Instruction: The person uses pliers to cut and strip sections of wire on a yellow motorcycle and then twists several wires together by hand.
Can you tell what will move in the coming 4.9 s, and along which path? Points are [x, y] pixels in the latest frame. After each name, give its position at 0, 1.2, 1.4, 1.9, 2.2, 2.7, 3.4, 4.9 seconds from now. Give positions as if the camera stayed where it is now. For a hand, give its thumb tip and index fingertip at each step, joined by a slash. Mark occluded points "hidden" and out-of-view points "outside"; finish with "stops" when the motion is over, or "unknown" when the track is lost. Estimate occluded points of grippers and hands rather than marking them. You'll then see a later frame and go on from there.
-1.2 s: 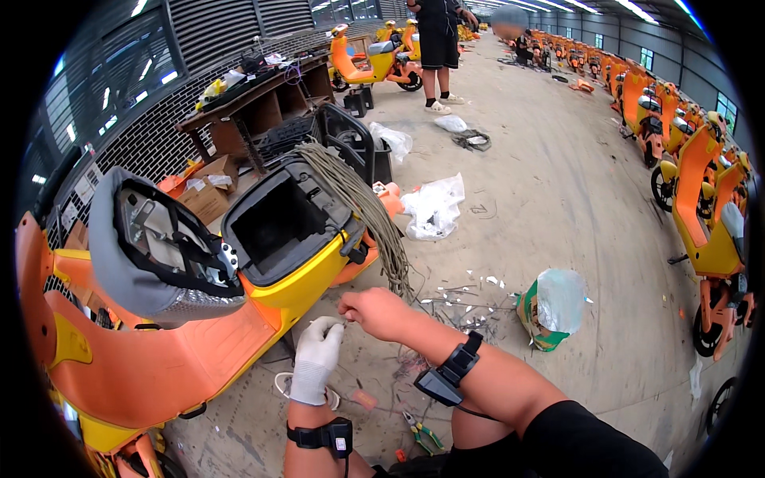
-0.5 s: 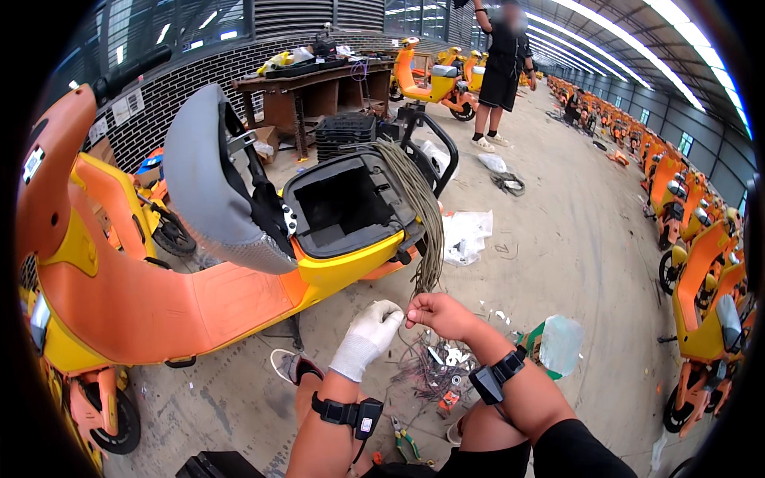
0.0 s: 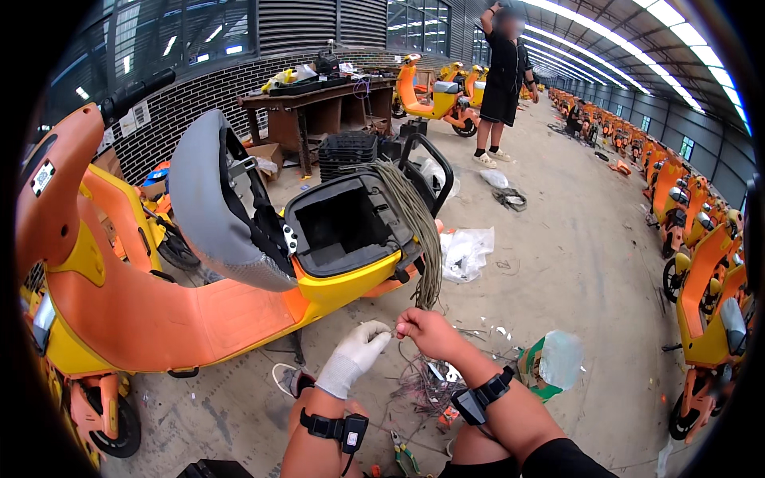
green and yellow pliers: [403, 454] hidden hidden [397, 441] [391, 435] [429, 389] [454, 350] [489, 338]
short thin red wire: [393, 331] hidden hidden hidden [354, 324] [369, 331] [391, 342] hidden
left hand: [389, 336]/[388, 335] [379, 315]/[384, 322] [370, 321]/[375, 324] [365, 332]/[367, 332] [350, 328]/[353, 328] [360, 318]/[363, 314] [382, 348]/[389, 341] [403, 417]/[407, 417]
right hand: [399, 326]/[400, 328] [433, 423]/[439, 422] [415, 455]/[426, 456] [399, 465]/[400, 467] [386, 454]/[390, 458] [435, 372]/[432, 380] [409, 373]/[414, 360] [453, 356]/[462, 354]

